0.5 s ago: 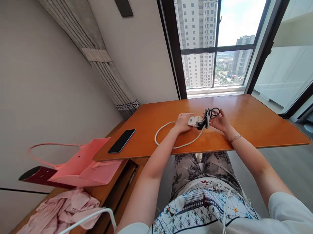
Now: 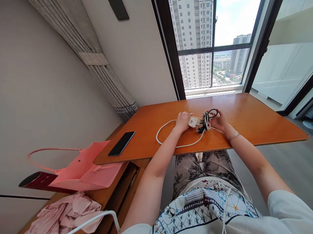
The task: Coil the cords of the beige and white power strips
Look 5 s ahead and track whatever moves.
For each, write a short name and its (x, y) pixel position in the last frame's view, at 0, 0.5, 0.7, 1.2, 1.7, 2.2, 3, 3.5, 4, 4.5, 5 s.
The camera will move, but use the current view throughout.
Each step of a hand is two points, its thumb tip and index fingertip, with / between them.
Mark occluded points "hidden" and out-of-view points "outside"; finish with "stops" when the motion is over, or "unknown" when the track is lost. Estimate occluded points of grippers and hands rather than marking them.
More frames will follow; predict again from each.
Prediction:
beige power strip with black cord: (197, 122) (188, 121) (189, 122) (188, 122) (188, 122) (188, 121) (187, 122) (187, 121) (186, 120) (192, 126) (188, 124)
white power strip with white cord: (193, 122) (182, 126) (184, 128) (184, 127) (183, 128) (183, 127) (182, 128) (182, 128) (181, 127) (175, 125) (168, 122)
left hand: (190, 124)/(192, 114) (200, 125)/(202, 121) (205, 123)/(205, 121) (202, 124)/(202, 120) (200, 126)/(200, 120) (201, 125)/(200, 120) (198, 125)/(196, 120) (203, 130)/(204, 125) (201, 127)/(201, 121) (187, 117)/(189, 110) (183, 114)/(185, 108)
right hand: (215, 109)/(207, 112) (215, 108)/(208, 113) (212, 110)/(209, 112) (212, 110)/(210, 109) (207, 115)/(208, 114) (204, 119)/(201, 119) (204, 118)/(205, 116) (207, 112)/(207, 115) (206, 116)/(205, 118) (202, 129)/(200, 123) (216, 111)/(218, 111)

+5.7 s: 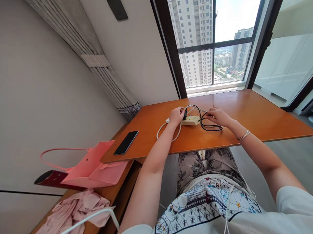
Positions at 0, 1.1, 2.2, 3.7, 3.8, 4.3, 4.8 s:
beige power strip with black cord: (191, 120) (205, 127) (182, 127) (164, 127) (163, 128) (175, 130) (192, 132)
left hand: (184, 111)/(185, 110) (207, 97)/(207, 105) (164, 86)/(168, 101) (139, 99)/(144, 104) (138, 101)/(143, 105) (154, 96)/(157, 107) (180, 98)/(182, 107)
right hand: (206, 117)/(207, 119) (203, 96)/(201, 90) (193, 101)/(192, 102) unknown

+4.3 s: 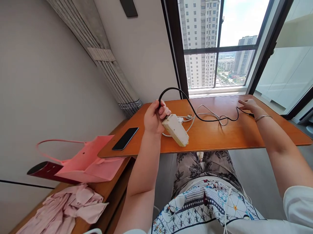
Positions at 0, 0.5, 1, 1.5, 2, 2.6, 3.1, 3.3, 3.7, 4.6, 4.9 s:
beige power strip with black cord: (176, 130) (194, 133) (192, 132) (201, 137) (200, 138) (200, 139) (202, 153) (203, 151) (198, 145) (197, 141) (201, 148)
left hand: (159, 94)/(162, 105) (185, 98)/(186, 108) (190, 105)/(189, 110) (204, 113)/(206, 115) (207, 116)/(207, 118) (202, 109)/(199, 120) (199, 107)/(195, 123) (193, 105)/(191, 123) (172, 101)/(182, 116) (182, 106)/(189, 116) (198, 117)/(203, 122)
right hand: (237, 103)/(240, 102) (201, 125)/(197, 115) (212, 122)/(208, 119) (206, 127)/(204, 123) (207, 118)/(205, 107) (210, 114)/(205, 104) (211, 109)/(206, 111) (212, 111)/(205, 110) (222, 116)/(216, 112) (205, 140)/(202, 136) (201, 129)/(195, 123)

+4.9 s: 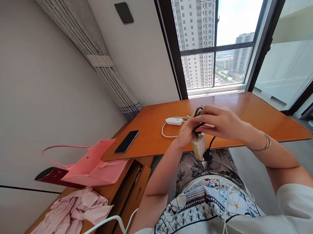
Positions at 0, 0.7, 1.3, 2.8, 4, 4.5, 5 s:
beige power strip with black cord: (199, 147) (200, 145) (201, 147) (201, 147) (201, 154) (203, 156) (201, 150)
left hand: (195, 117)/(201, 121) (181, 107)/(185, 123) (186, 107)/(188, 124) (192, 113)/(194, 125) (195, 114)/(197, 128) (199, 117)/(194, 132) (173, 109)/(182, 122)
right hand: (198, 128)/(192, 123) (203, 127)/(201, 112) (204, 112)/(200, 110) (201, 125)/(197, 125) (203, 116)/(202, 115) (203, 120)/(201, 122) (204, 130)/(199, 127)

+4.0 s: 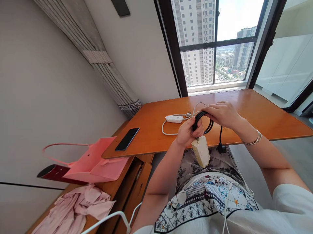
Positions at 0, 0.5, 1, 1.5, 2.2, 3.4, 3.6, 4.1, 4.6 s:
beige power strip with black cord: (201, 151) (203, 154) (201, 148) (196, 142) (198, 148) (219, 134) (210, 114) (208, 116) (212, 111)
left hand: (195, 112)/(197, 126) (199, 114)/(194, 130) (173, 107)/(182, 119) (186, 110)/(186, 123) (203, 122)/(202, 123) (190, 109)/(191, 123) (195, 114)/(200, 121) (199, 116)/(203, 118) (207, 115)/(207, 110)
right hand: (203, 113)/(202, 112) (203, 117)/(201, 120) (204, 127)/(199, 124) (210, 136)/(199, 127) (211, 129)/(201, 127) (207, 137)/(202, 128) (210, 115)/(203, 111) (205, 117)/(205, 112) (208, 111)/(211, 109)

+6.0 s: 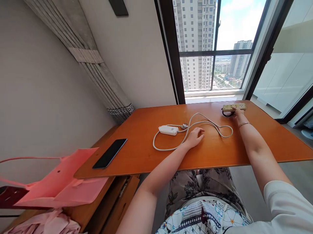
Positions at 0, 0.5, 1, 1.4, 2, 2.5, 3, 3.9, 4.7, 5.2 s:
white power strip with white cord: (168, 130) (168, 130) (168, 130) (168, 130) (168, 129) (163, 127) (154, 124) (189, 137) (195, 134) (201, 150)
left hand: (203, 135)/(205, 132) (204, 138)/(205, 135) (204, 139)/(206, 136) (203, 135)/(207, 133) (187, 130)/(187, 131) (189, 124)/(191, 125) unknown
right hand: (232, 107)/(235, 106) (231, 109)/(235, 109) (240, 110)/(241, 110) (214, 119)/(215, 116) (210, 124)/(212, 119) (209, 115)/(208, 113) (234, 122)/(234, 123) (203, 134)/(199, 127) (206, 140)/(202, 138) (204, 140)/(203, 132)

